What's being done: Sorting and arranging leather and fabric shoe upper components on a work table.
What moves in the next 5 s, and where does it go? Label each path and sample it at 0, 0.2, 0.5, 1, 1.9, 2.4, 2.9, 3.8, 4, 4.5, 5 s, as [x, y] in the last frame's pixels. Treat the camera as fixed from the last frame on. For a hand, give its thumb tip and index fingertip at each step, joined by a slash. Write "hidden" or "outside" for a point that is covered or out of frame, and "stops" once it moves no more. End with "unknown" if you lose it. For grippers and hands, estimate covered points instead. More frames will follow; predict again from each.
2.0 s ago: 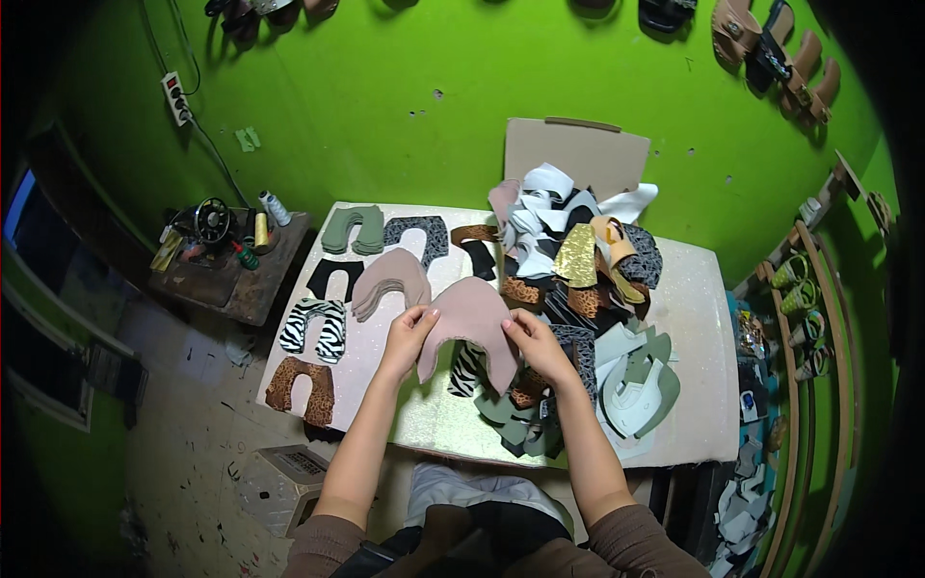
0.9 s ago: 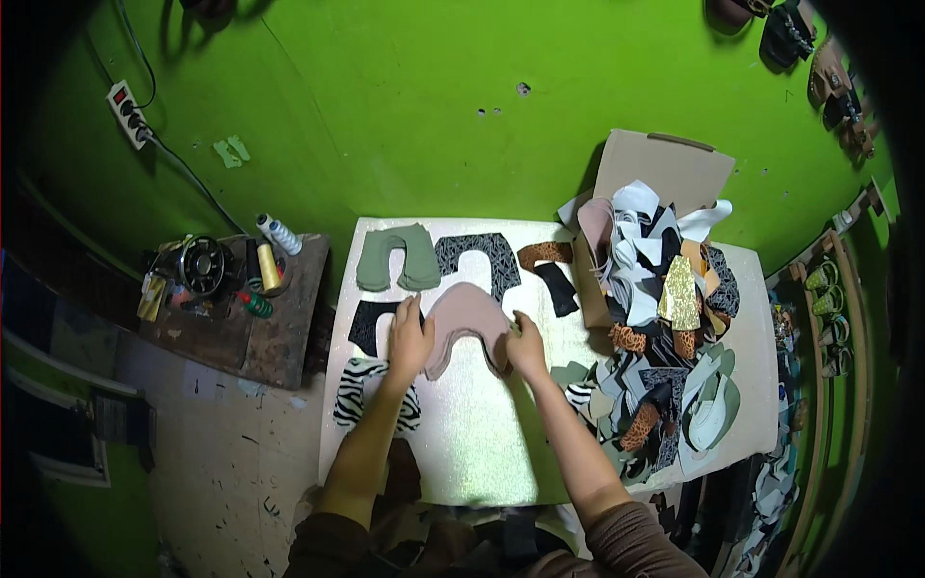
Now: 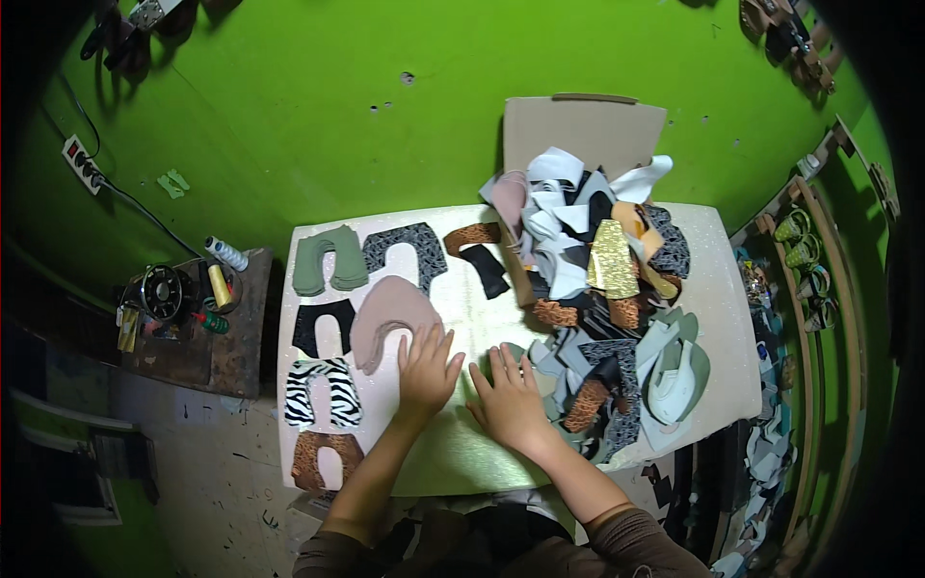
grey U-shaped shoe upper: hidden hidden hidden [569, 360] [598, 346] [572, 355] [609, 379] [576, 370] [550, 363] [475, 398] [442, 405]
left hand: [460, 356]/[448, 332] [527, 367]/[520, 350] [553, 358]/[544, 340] [546, 366]/[538, 355] [576, 359]/[565, 345] [554, 362]/[545, 352] [610, 392]/[592, 358] [539, 382]/[537, 366] [503, 388]/[508, 374] [466, 398]/[460, 378] [415, 413]/[414, 407]
right hand: [476, 399]/[480, 359] [562, 381]/[558, 357] [570, 351]/[559, 338] [589, 355]/[580, 348] [622, 329]/[616, 318] [629, 329]/[634, 296] [596, 333]/[579, 345] [581, 352]/[564, 359] [584, 341]/[575, 331] [490, 398]/[484, 381] [474, 411]/[470, 405]

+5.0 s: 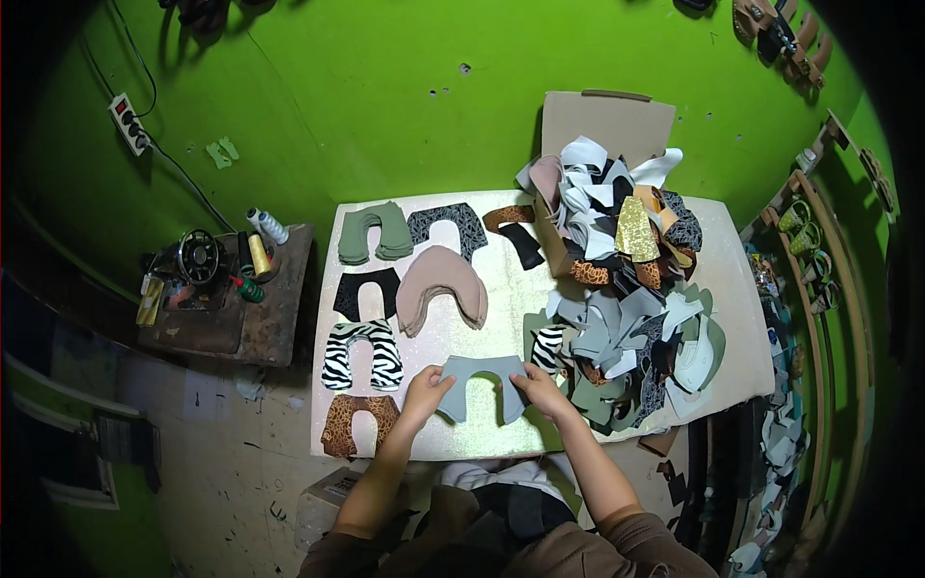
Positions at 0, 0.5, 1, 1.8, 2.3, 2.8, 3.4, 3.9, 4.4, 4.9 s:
grey U-shaped shoe upper: [483, 366] [449, 343] stops
grey U-shaped shoe upper: hidden hidden hidden hidden [597, 333] [623, 316] [595, 344] [538, 370] [453, 364] [460, 367]
left hand: [454, 377]/[452, 373] [424, 373]/[421, 358] [424, 375]/[416, 353] [493, 366]/[494, 346] [586, 351]/[583, 325] [616, 332]/[616, 325] [568, 337]/[569, 326] [525, 385]/[510, 349] [400, 369]/[446, 359] [433, 385]/[441, 383]
right hand: [511, 376]/[506, 372] [474, 363]/[473, 348] [482, 364]/[482, 346] [513, 377]/[508, 359] [608, 339]/[605, 328] [636, 308]/[636, 289] [617, 363]/[607, 342] [549, 377]/[531, 371] [462, 362]/[444, 355] [495, 377]/[486, 372]

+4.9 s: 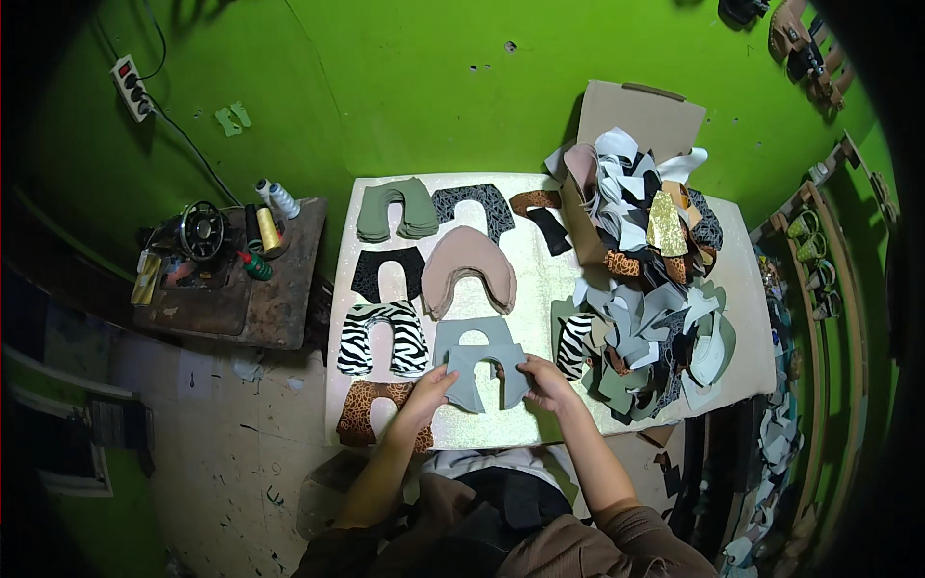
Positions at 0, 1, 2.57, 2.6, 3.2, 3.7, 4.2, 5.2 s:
grey U-shaped shoe upper: [486, 353] [473, 324] stops
grey U-shaped shoe upper: hidden hidden hidden hidden hidden hidden [629, 347] [649, 311]
left hand: [456, 370]/[463, 368] [454, 360]/[435, 336] [474, 361]/[468, 330] [473, 361]/[467, 330] [479, 390]/[465, 356] [552, 376]/[549, 359] [612, 358]/[611, 337] [645, 326]/[640, 308]
right hand: [520, 363]/[509, 358] [515, 338]/[513, 324] [480, 352]/[481, 325] [479, 353]/[481, 325] [483, 373]/[498, 340] [565, 374]/[558, 354] [654, 350]/[649, 341] [660, 342]/[660, 317]

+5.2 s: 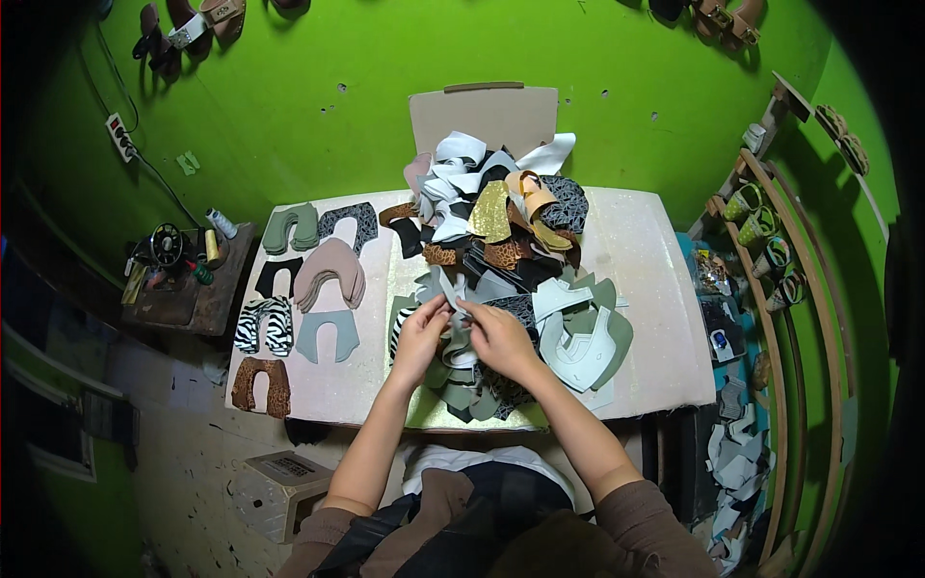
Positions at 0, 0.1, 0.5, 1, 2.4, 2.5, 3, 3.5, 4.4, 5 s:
grey U-shaped shoe upper: [452, 296] [454, 313] [439, 329] [373, 326] [286, 340] [283, 341] [268, 326] [282, 316] [317, 315] [332, 315]
left hand: [445, 311]/[450, 295] [440, 320]/[435, 295] [430, 338]/[429, 320] [365, 317]/[375, 309] [290, 303]/[322, 309] [290, 309]/[320, 316] [286, 325]/[300, 321] [270, 315]/[279, 307] [301, 322]/[309, 317] [321, 328]/[324, 324]
right hand: [470, 328]/[466, 302] [482, 320]/[468, 309] [453, 314]/[438, 306] [460, 336]/[458, 325] [305, 339]/[291, 315] [305, 339]/[291, 316] [290, 330]/[281, 296] [312, 339]/[323, 309] [358, 326]/[357, 319] [366, 330]/[366, 323]

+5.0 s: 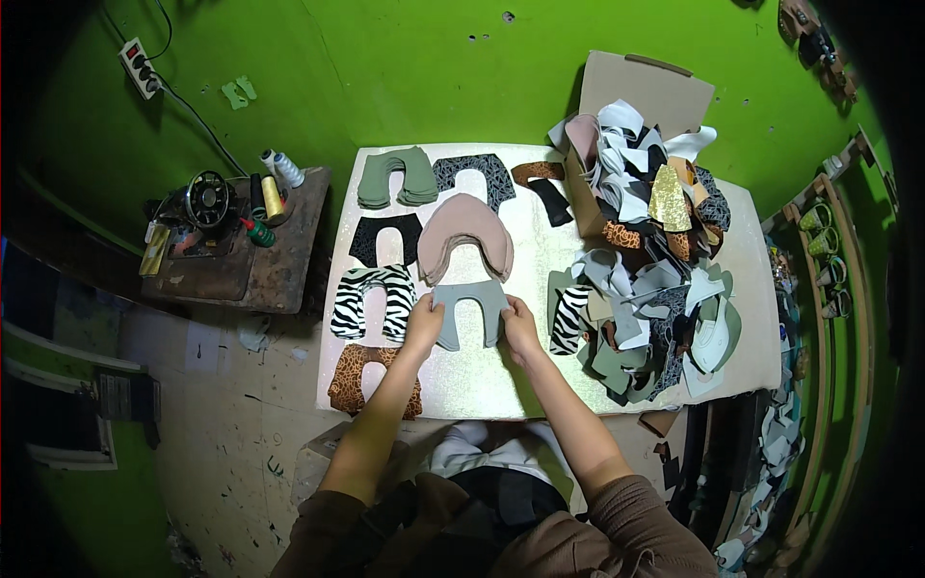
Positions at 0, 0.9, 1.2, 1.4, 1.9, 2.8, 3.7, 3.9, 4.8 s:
bunch of grey U-shaped shoe uppers: hidden hidden hidden hidden hidden [645, 278] [684, 249] [687, 248] [668, 273]
left hand: [443, 303]/[441, 296] [458, 304]/[460, 287] [467, 313]/[464, 289] [469, 318]/[465, 292] [492, 325]/[494, 305] [646, 287]/[632, 264] [682, 239]/[677, 232] [690, 249]/[682, 241] [651, 259]/[661, 260]
right hand: [503, 307]/[499, 297] [482, 303]/[482, 285] [476, 315]/[478, 286] [474, 315]/[478, 285] [501, 323]/[497, 297] [665, 288]/[663, 282] [694, 279]/[695, 261] [693, 272]/[695, 254] [690, 267]/[688, 263]

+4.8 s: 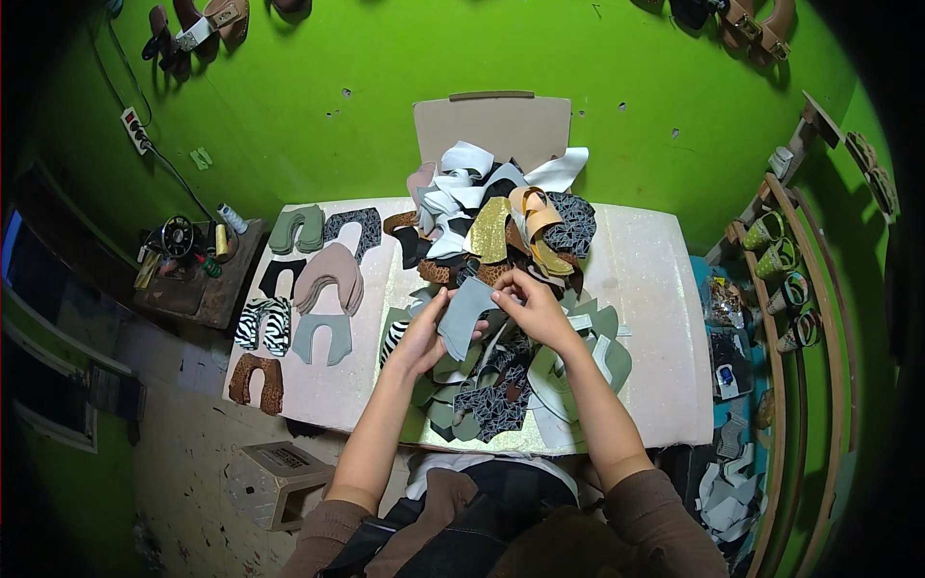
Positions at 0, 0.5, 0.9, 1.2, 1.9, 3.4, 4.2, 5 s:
bunch of grey U-shaped shoe uppers: [470, 303] [476, 302] [460, 296] [437, 296] [329, 336] [328, 323] stops
left hand: [442, 289]/[471, 292] [466, 305]/[472, 296] [432, 290]/[442, 285] [405, 294]/[416, 287] [318, 347]/[327, 339] [337, 334]/[339, 319] [340, 345]/[339, 320] [399, 317]/[415, 316]
right hand: [495, 296]/[499, 292] [496, 303]/[504, 292] [475, 328]/[477, 316] [465, 330]/[454, 309] [365, 358]/[359, 350] [345, 336]/[344, 320] [337, 346]/[342, 319] [402, 326]/[405, 303]

